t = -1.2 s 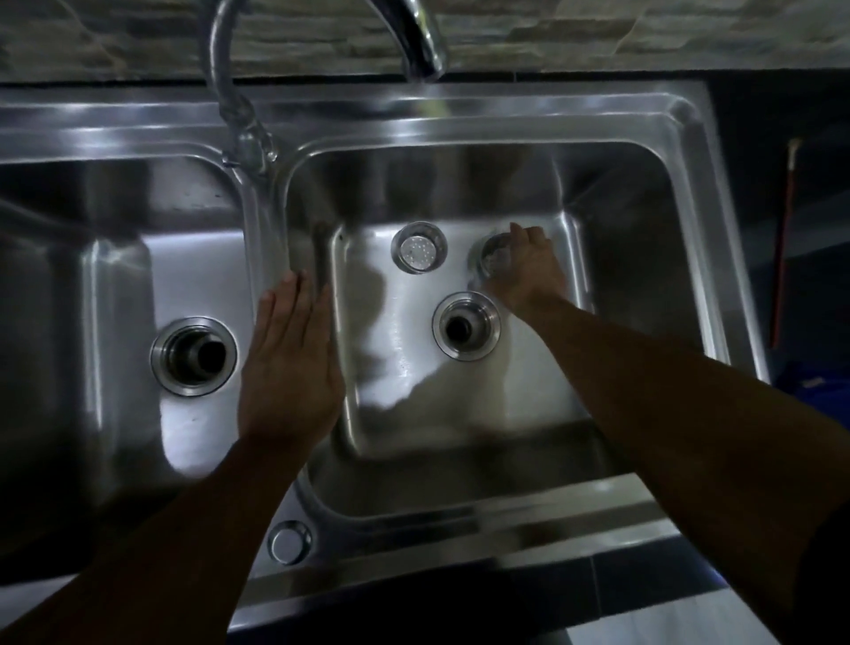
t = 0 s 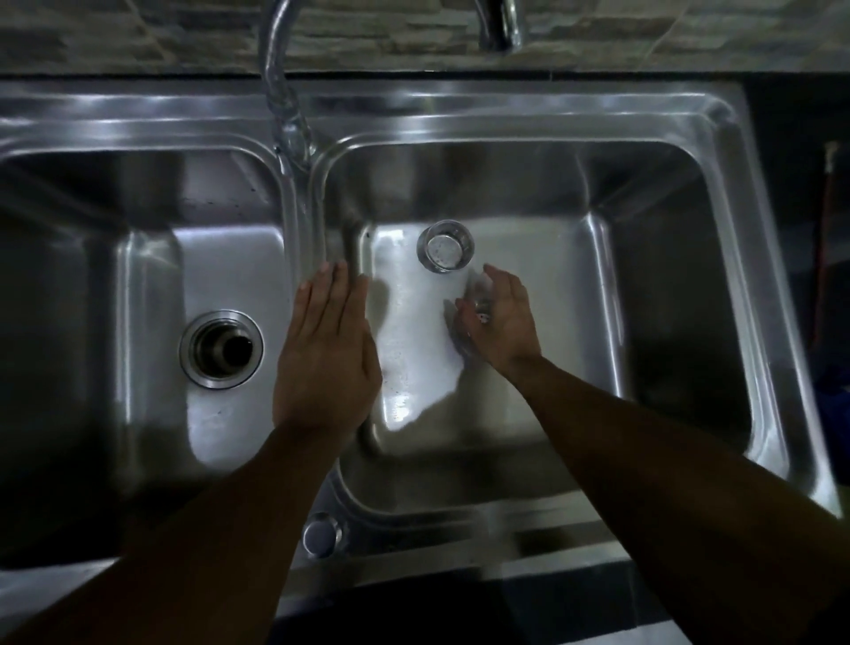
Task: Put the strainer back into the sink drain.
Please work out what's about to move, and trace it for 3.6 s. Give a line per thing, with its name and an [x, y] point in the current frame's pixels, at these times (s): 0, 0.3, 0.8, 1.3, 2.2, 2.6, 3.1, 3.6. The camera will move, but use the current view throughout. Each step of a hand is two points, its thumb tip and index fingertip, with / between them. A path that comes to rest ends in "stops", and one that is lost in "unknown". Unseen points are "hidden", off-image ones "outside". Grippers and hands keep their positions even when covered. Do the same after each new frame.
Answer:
round metal sink strainer: [481, 310] [485, 329] stops
round metal sink strainer: [445, 247] [442, 246] [467, 302] [344, 317] [191, 353] [195, 354] [190, 355] [159, 379]
left hand: [355, 323]/[352, 272] [351, 313]/[325, 263] [349, 315]/[322, 264] [165, 380]/[152, 319] outside outside [2, 398]/outside outside
right hand: [460, 302]/[487, 269] [428, 277]/[457, 214] [451, 336]/[478, 269] [318, 364]/[363, 263] [201, 394]/[186, 323] [212, 383]/[203, 317] [200, 374]/[197, 329] [205, 382]/[178, 323]

